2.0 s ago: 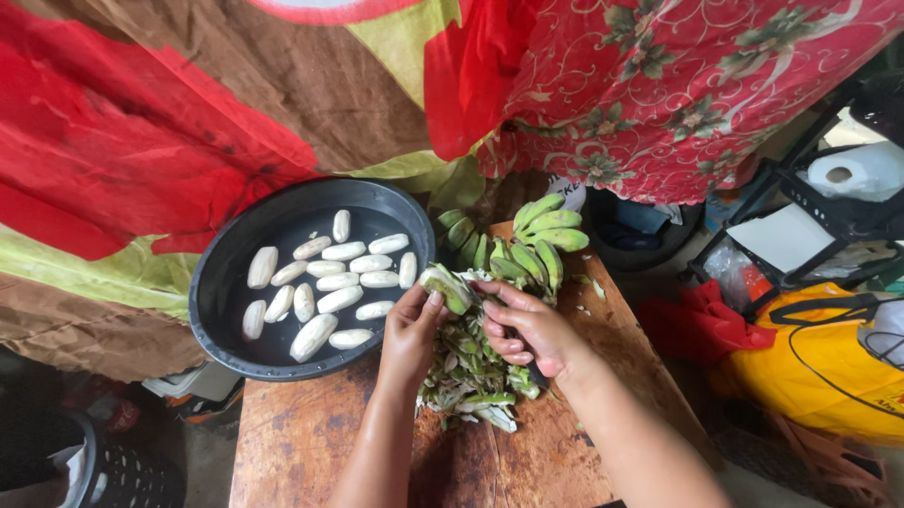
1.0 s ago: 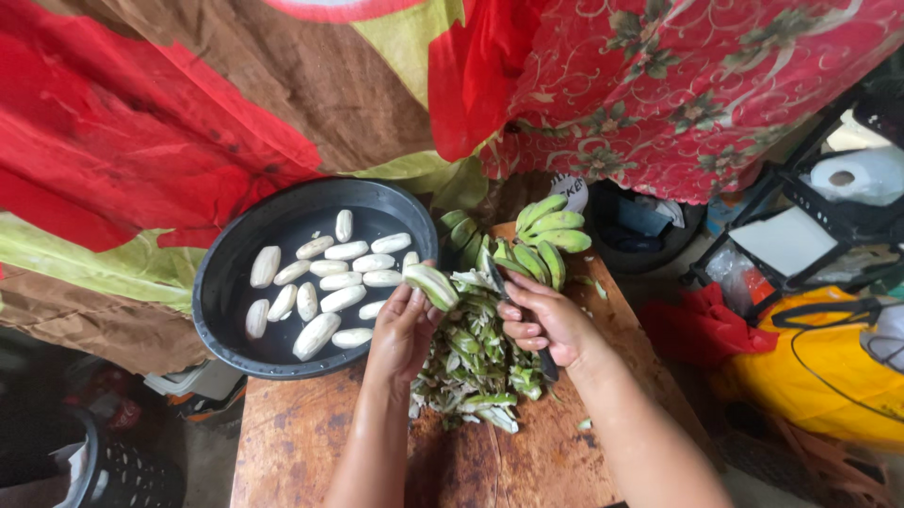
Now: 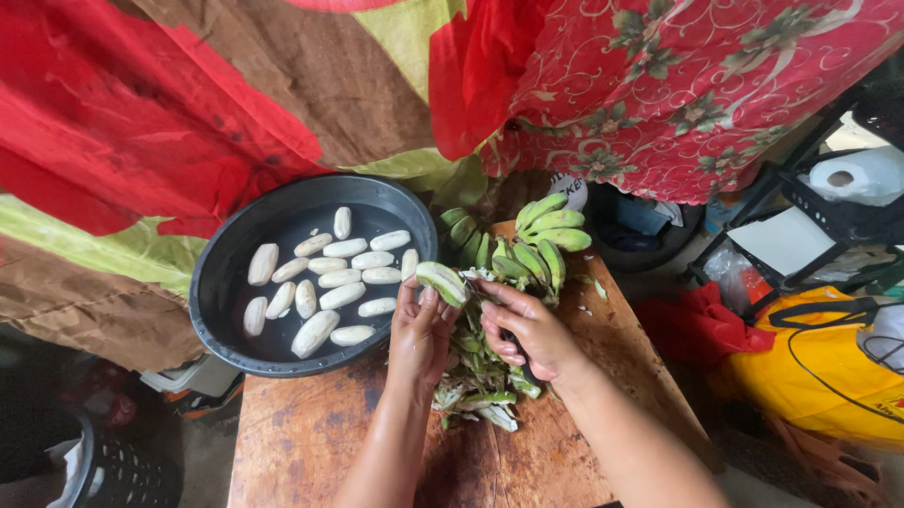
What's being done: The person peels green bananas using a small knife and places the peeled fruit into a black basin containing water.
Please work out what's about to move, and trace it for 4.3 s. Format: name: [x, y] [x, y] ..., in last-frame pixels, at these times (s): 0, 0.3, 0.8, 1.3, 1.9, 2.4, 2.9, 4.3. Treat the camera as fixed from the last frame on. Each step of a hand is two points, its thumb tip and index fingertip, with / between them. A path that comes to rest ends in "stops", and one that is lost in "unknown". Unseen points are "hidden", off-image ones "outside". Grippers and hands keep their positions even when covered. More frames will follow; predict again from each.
small black-handled knife: [497, 319] [487, 307] [490, 302] [497, 319] [494, 304] [510, 327] [497, 309] [473, 312]
small banana, partly peeled: [442, 282] [445, 283] [452, 282] [454, 290] [466, 295] [462, 297] [459, 298] [441, 284]
left hand: [431, 289]/[425, 274] [439, 290]/[435, 275] [440, 291]/[441, 270] [457, 299]/[446, 268] [467, 307]/[458, 275] [461, 309]/[456, 275] [459, 320]/[459, 275] [440, 292]/[443, 279]
right hand: [488, 309]/[473, 281] [480, 319]/[469, 278] [481, 311]/[472, 280] [486, 312]/[473, 288] [492, 316]/[480, 277] [499, 302]/[480, 280] [491, 322]/[474, 289] [470, 328]/[463, 283]

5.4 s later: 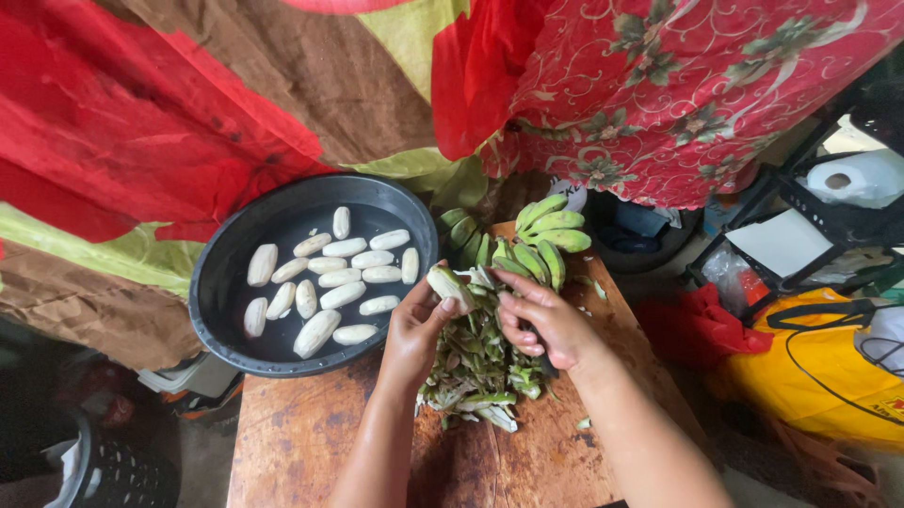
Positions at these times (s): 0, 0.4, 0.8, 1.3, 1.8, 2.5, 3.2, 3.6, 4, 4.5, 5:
small black-handled knife: [520, 322] [491, 306] [509, 325] [503, 313] [518, 327] [500, 307] [489, 296] [475, 312] [474, 307] [484, 307] [508, 325]
left hand: [455, 299]/[447, 263] [465, 306]/[455, 280] [462, 306]/[453, 277] [471, 312]/[462, 280] [466, 318]/[460, 284] [467, 304]/[454, 276] [438, 288]/[438, 270] [429, 287]/[445, 277] [427, 281]/[443, 276] [434, 288]/[446, 274] [444, 290]/[456, 273]
right hand: [503, 301]/[484, 272] [478, 319]/[468, 276] [497, 304]/[478, 281] [492, 313]/[476, 281] [507, 302]/[482, 285] [489, 313]/[479, 286] [485, 318]/[483, 274] [469, 329]/[465, 282] [468, 325]/[460, 283] [475, 322]/[465, 280] [491, 314]/[476, 286]

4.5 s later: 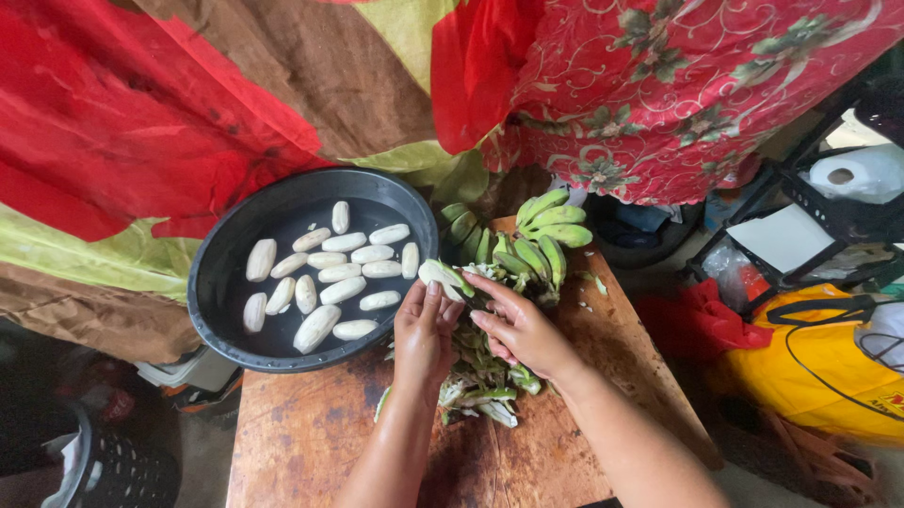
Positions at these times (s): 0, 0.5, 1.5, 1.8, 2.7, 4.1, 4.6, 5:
small black-handled knife: [483, 303] [508, 322] [498, 306] [513, 322] [486, 309] [517, 325] [486, 302] [487, 304]
small banana, partly peeled: [445, 279] [453, 284] [463, 291] [465, 292] [445, 284] [453, 288] [441, 281] [446, 281]
left hand: [433, 284]/[445, 270] [443, 287]/[455, 269] [462, 298]/[465, 280] [460, 302]/[460, 282] [435, 288]/[440, 280] [442, 293]/[450, 276] [428, 286]/[434, 274] [432, 286]/[441, 277]
right hand: [474, 319]/[464, 276] [491, 311]/[475, 282] [489, 311]/[477, 276] [499, 303]/[478, 280] [478, 321]/[466, 284] [505, 302]/[478, 284] [478, 323]/[472, 270] [478, 320]/[470, 275]

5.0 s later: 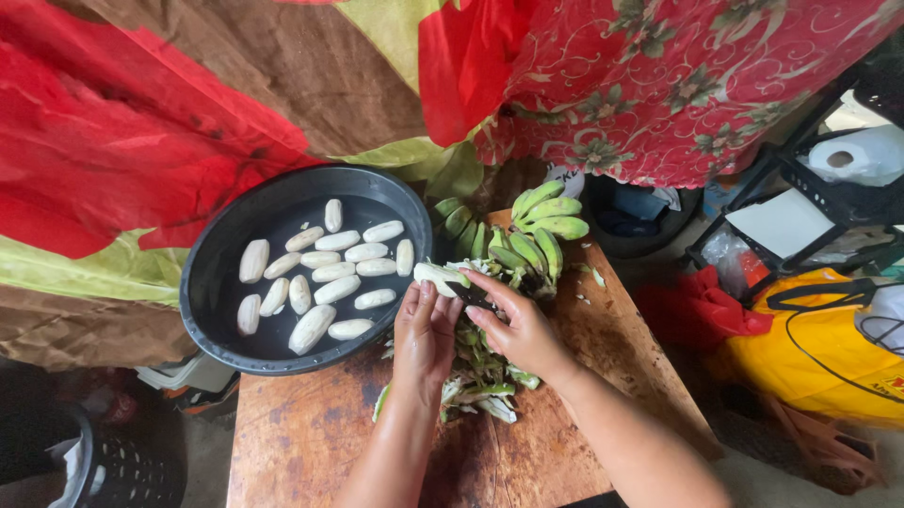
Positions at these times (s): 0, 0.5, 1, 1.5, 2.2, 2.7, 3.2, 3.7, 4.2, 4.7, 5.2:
small black-handled knife: [480, 299] [483, 301] [489, 304] [489, 308] [510, 316] [493, 308] [530, 302] [472, 309] [470, 305] [479, 303] [477, 311]
small banana, partly peeled: [439, 278] [440, 279] [444, 278] [443, 279] [454, 287] [459, 285] [441, 284] stops
left hand: [425, 283]/[434, 274] [427, 282]/[435, 269] [430, 284]/[441, 268] [446, 289]/[441, 263] [447, 292]/[453, 267] [466, 299]/[458, 272] [429, 289]/[437, 258] [430, 290]/[427, 255] [438, 294]/[431, 261] [425, 282]/[425, 252] [429, 283]/[429, 258]
right hand: [472, 316]/[463, 271] [477, 314]/[462, 273] [479, 310]/[464, 279] [479, 311]/[466, 285] [494, 308]/[478, 278] [486, 311]/[471, 277] [510, 296]/[508, 257] [466, 328]/[460, 280] [463, 318]/[467, 271] [478, 319]/[467, 280] [471, 327]/[461, 288]

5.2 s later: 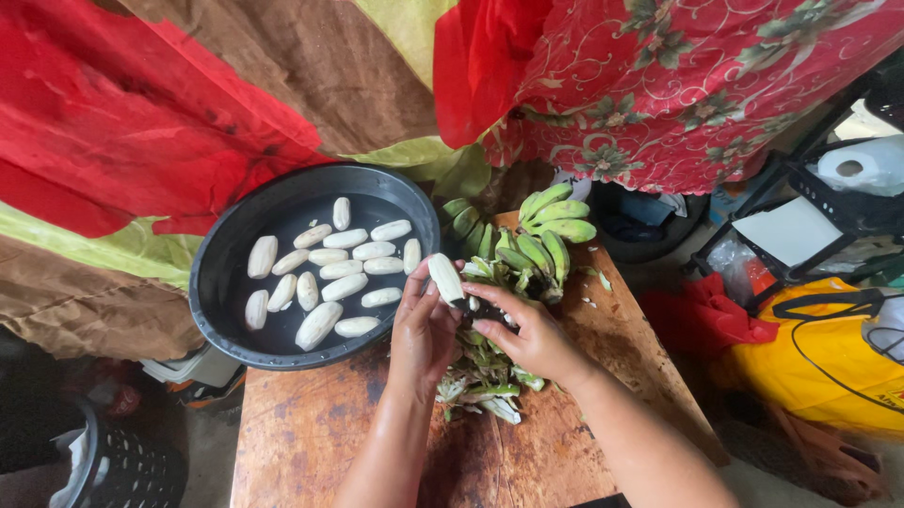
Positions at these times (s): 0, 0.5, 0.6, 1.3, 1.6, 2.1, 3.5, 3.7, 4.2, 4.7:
small black-handled knife: [483, 312] [494, 305] [501, 298] [515, 292] [517, 292] [516, 288] [498, 305] [497, 305] [484, 322] [486, 320]
small banana, partly peeled: [445, 278] [461, 290] [466, 295] [475, 308] [467, 297] [473, 301] [454, 294] [466, 298] [452, 290] [453, 290]
left hand: [435, 283]/[435, 257] [447, 287]/[458, 264] [452, 290]/[465, 268] [461, 298]/[478, 277] [457, 293]/[467, 269] [463, 297]/[475, 274] [441, 289]/[459, 266] [457, 296]/[473, 269] [439, 288]/[453, 259] [444, 288]/[454, 262]
right hand: [476, 327]/[467, 288] [487, 322]/[480, 269] [490, 314]/[485, 262] [498, 302]/[489, 265] [507, 307]/[498, 264] [503, 298]/[506, 245] [490, 322]/[485, 269] [490, 321]/[482, 274] [476, 340]/[469, 279] [476, 339]/[471, 281]

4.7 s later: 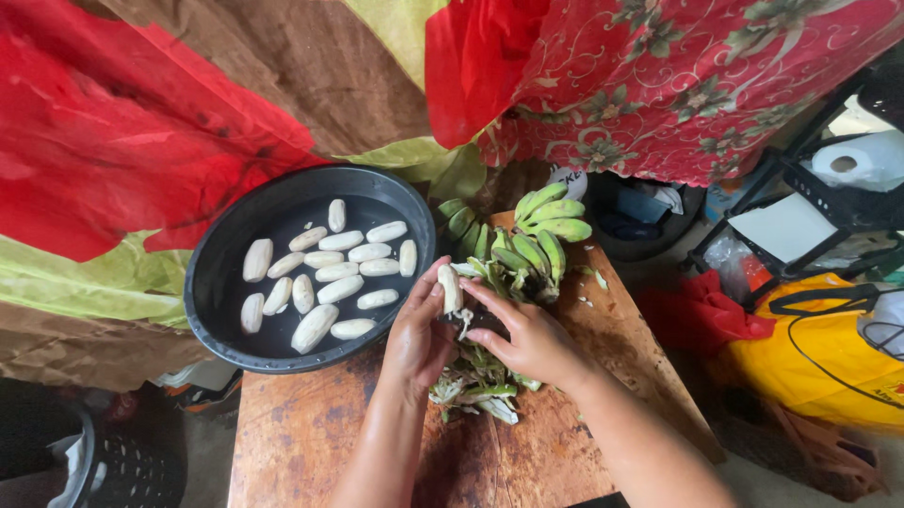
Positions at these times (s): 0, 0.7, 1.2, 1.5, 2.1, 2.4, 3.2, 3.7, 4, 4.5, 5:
small black-handled knife: [480, 319] [493, 306] [519, 289] [519, 277] [575, 248] [610, 268] [543, 264] [493, 292] [495, 294] [501, 298] [512, 304]
small banana, partly peeled: [449, 289] [465, 297] [356, 270] [366, 278] [382, 292] stops
small green unpeeled banana: [552, 253] [552, 253] [552, 253] [552, 253] [574, 260] [584, 264] [517, 274] [433, 272] [444, 291] [450, 291] [461, 294]
left hand: [439, 288]/[448, 261] [452, 298]/[468, 270] [366, 285]/[357, 261] [391, 270]/[383, 250] [545, 265]/[539, 225] [535, 265]/[530, 234] [528, 305]/[519, 249] [422, 285]/[424, 269] [449, 297]/[445, 276] [460, 299]/[449, 277] [465, 303]/[455, 280]
right hand: [471, 337]/[465, 280] [484, 323]/[479, 275] [502, 297]/[509, 253] [515, 295]/[523, 255] [559, 256]/[554, 248] [583, 245]/[585, 242] [531, 266]/[524, 255] [484, 307]/[477, 269] [479, 303]/[470, 279] [484, 301]/[472, 279] [507, 276]/[496, 280]

